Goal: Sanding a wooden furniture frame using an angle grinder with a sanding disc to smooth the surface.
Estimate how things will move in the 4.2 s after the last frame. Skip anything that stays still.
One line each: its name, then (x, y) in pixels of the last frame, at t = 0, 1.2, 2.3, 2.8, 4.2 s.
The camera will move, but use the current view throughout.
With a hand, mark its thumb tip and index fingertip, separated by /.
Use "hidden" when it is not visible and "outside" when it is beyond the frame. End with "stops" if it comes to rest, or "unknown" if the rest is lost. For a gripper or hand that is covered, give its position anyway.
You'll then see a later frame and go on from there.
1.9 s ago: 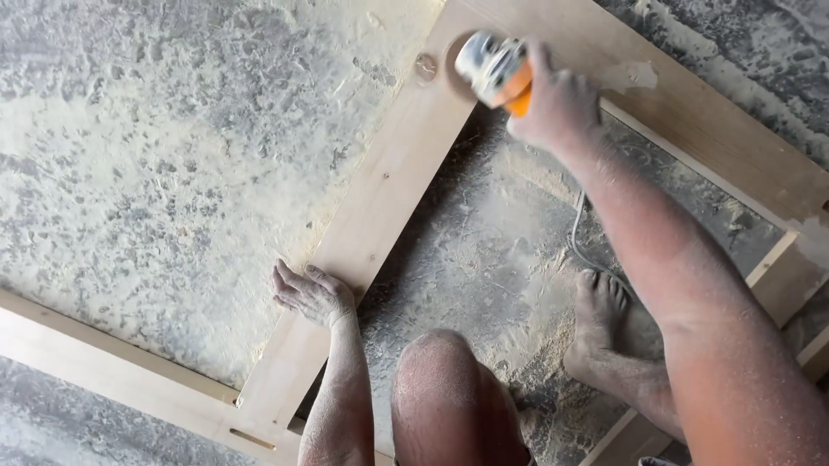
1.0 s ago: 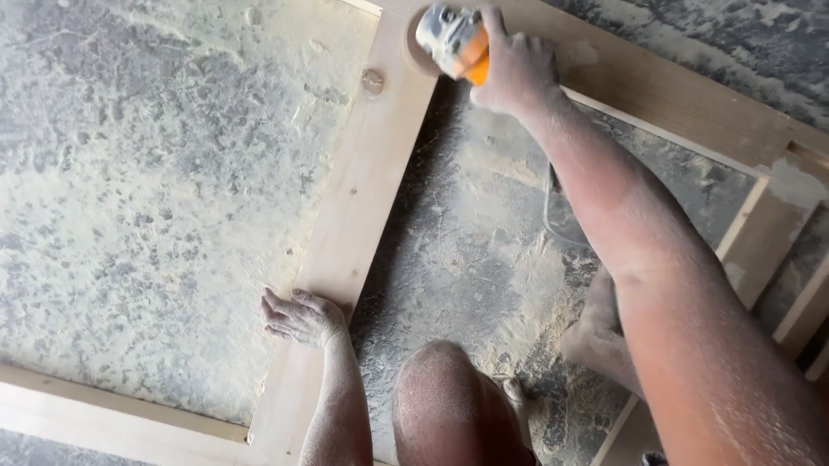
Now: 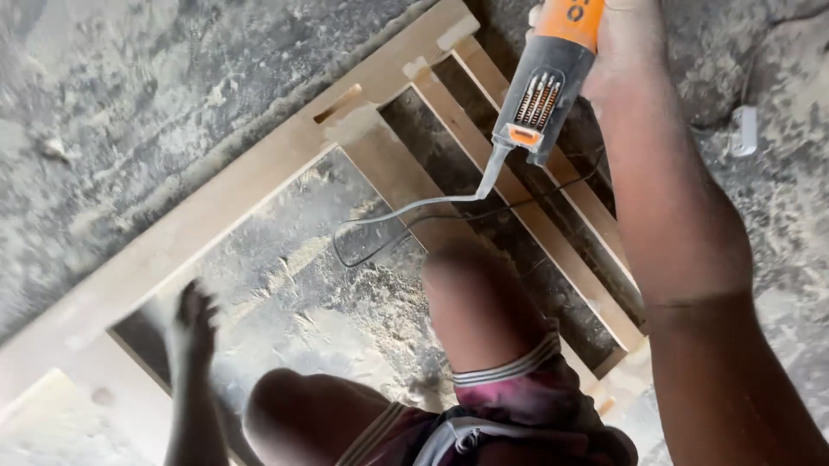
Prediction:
orange angle grinder: (560, 45) (658, 279) (484, 86) (472, 73) (466, 66)
grey power cord: (414, 223) (436, 153) (365, 47) stops
left hand: (202, 300)/(200, 289) (473, 105)/(471, 109) (357, 89)/(373, 59) (378, 82)/(380, 55) (381, 76)/(382, 52)
right hand: outside (695, 277)/(698, 269) (464, 94)/(519, 79) (456, 74)/(507, 61) (450, 73)/(498, 55)

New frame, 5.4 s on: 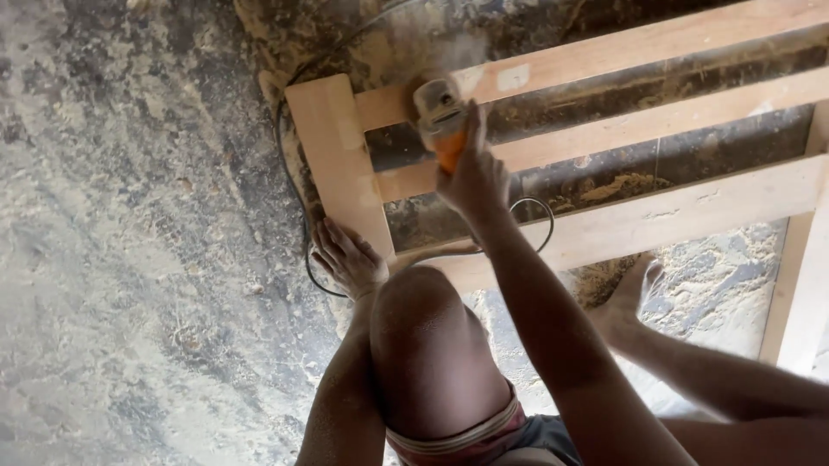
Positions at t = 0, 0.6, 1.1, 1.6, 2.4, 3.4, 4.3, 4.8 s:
orange angle grinder: (449, 142) (475, 135) (463, 121) (469, 126) (531, 108) (382, 136) (472, 136) (612, 105)
right hand: (441, 169)/(472, 103) (470, 157)/(505, 88) (461, 140)/(493, 74) (469, 150)/(496, 78) (518, 126)/(550, 87) (389, 169)/(406, 94) (476, 163)/(500, 97) (608, 123)/(658, 78)

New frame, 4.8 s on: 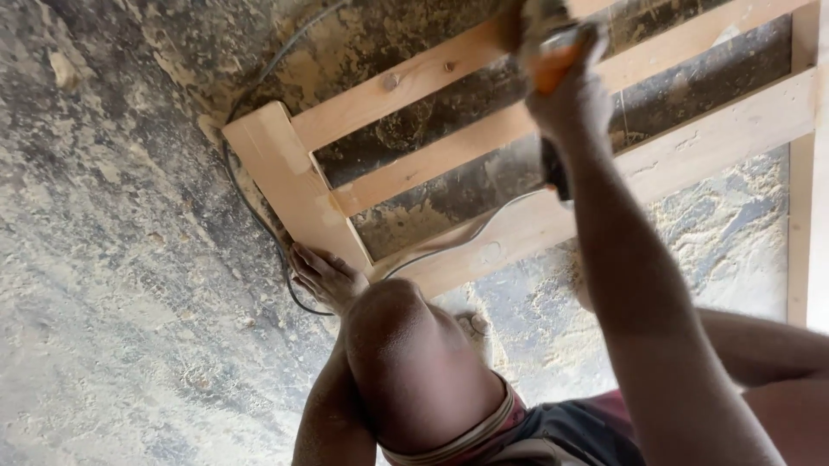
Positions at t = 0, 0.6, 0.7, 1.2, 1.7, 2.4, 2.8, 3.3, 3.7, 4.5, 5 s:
orange angle grinder: (551, 71) (514, 79) (466, 95) (464, 96) (364, 145) (625, 20) (734, 41) (674, 103) (539, 88) (502, 74) (547, 52)
left hand: (328, 254)/(294, 243) (329, 253)/(293, 243) (331, 252)/(294, 242) (329, 253)/(293, 241) (330, 253)/(293, 242) (328, 252)/(294, 243) (330, 252)/(293, 243) (416, 327)/(420, 306) (406, 132)/(365, 110) (408, 129)/(359, 113) (412, 129)/(364, 114)
right hand: (552, 91)/(591, 33) (504, 103)/(544, 35) (461, 119)/(486, 52) (449, 122)/(477, 69) (379, 176)/(374, 105) (614, 46)/outside (717, 26)/outside (646, 142)/(728, 51) (533, 121)/(561, 40) (505, 113)/(520, 52) (540, 89)/(578, 29)

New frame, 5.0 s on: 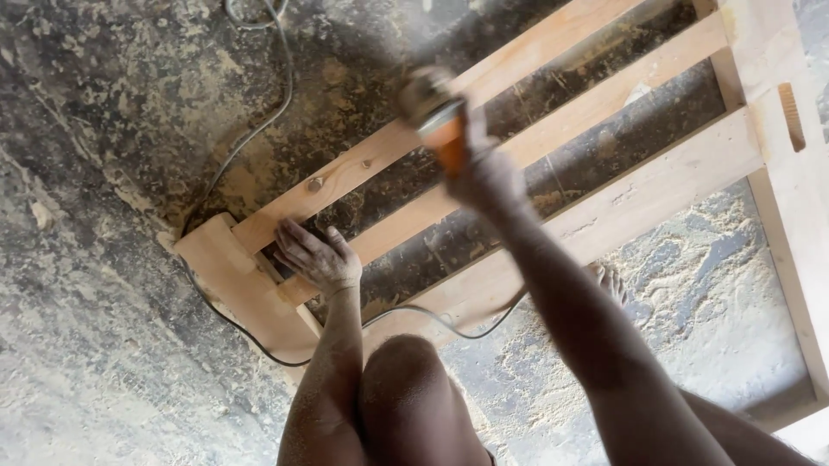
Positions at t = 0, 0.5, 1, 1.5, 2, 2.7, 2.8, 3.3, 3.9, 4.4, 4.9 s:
orange angle grinder: (448, 140) (506, 116) (508, 139) (659, 62) (479, 131) (586, 80) (554, 87) (376, 182) (594, 74) (721, 6) (696, 1)
left hand: (332, 226)/(287, 219) (332, 226)/(286, 218) (336, 225)/(291, 215) (339, 225)/(291, 214) (333, 228)/(287, 218) (331, 226)/(287, 216) (330, 226)/(285, 216) (320, 230)/(276, 223) (327, 226)/(292, 211) (468, 144)/(421, 118) (484, 129)/(442, 108)
right hand: (451, 171)/(471, 117) (491, 141)/(520, 104) (510, 172)/(523, 117) (641, 86)/(691, 38) (497, 155)/(500, 97) (578, 109)/(629, 23) (555, 115)/(598, 29) (390, 219)/(392, 169) (597, 112)/(628, 16) (709, 47)/outside (690, 47)/outside

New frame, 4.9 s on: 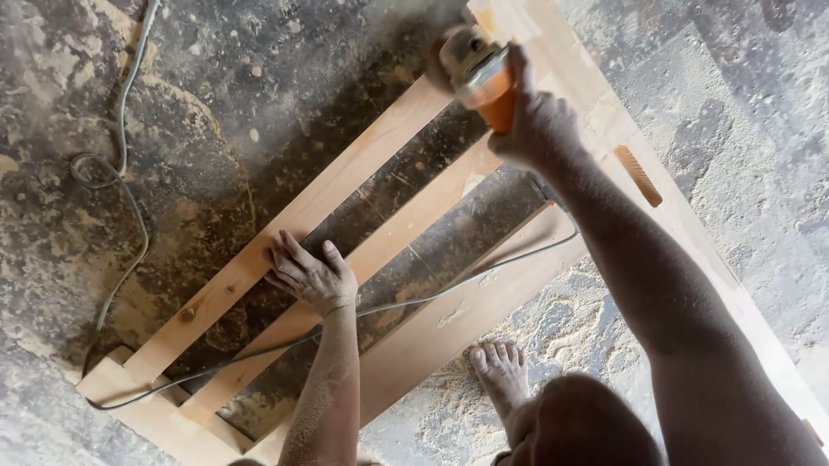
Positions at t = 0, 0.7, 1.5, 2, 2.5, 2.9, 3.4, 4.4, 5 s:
orange angle grinder: (494, 98) (480, 107) (479, 89) (480, 103) (501, 73) (460, 115) (399, 166) (438, 126) (374, 185)
left hand: (329, 240)/(282, 230) (329, 238)/(284, 227) (325, 239)/(285, 228) (325, 240)/(284, 229) (325, 238)/(284, 227) (328, 237)/(285, 226) (328, 239)/(278, 234) (321, 244)/(271, 242) (323, 244)/(270, 242)
right hand: (502, 139)/(505, 66) (485, 152)/(493, 78) (499, 132)/(503, 43) (503, 144)/(499, 63) (502, 103)/(527, 17) (471, 154)/(480, 113) (425, 202)/(418, 141) (447, 165)/(458, 129) (398, 220)/(380, 148)

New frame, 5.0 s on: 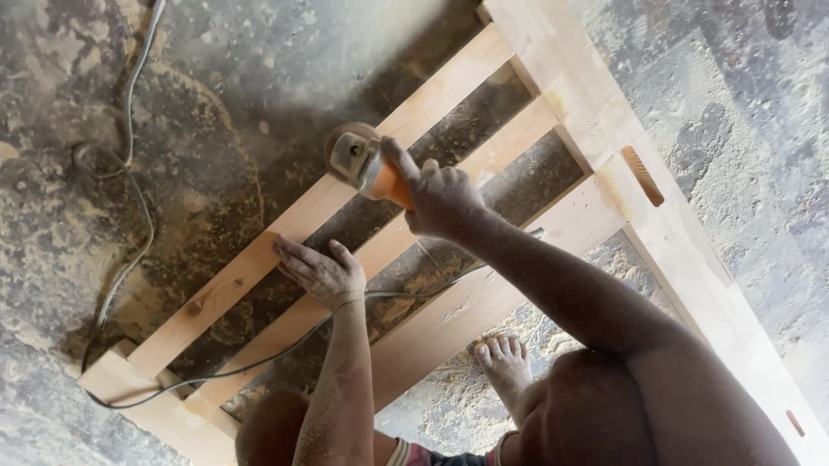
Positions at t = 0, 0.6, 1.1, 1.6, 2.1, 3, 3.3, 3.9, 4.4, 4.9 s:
orange angle grinder: (386, 181) (433, 131) (527, 178) (608, 373) (407, 379) (249, 421) (245, 418) (234, 425) (227, 413) (221, 415)
grey power cord: (122, 406) (122, 406) (122, 406) (226, 399) outside outside stops
left hand: (332, 240)/(280, 237) (327, 239)/(280, 238) (337, 242)/(287, 237) (281, 351)/(270, 344) outside (248, 461)/(226, 457) outside/(219, 465) stops
right hand: (409, 216)/(394, 145) (452, 158)/(448, 85) (503, 162)/(546, 107) (521, 356)/(520, 339) (395, 386)/(408, 355) (258, 433)/(235, 396) (253, 429)/(228, 396) (250, 436)/(219, 404) (242, 422)/(209, 393) (238, 424)/(205, 395)

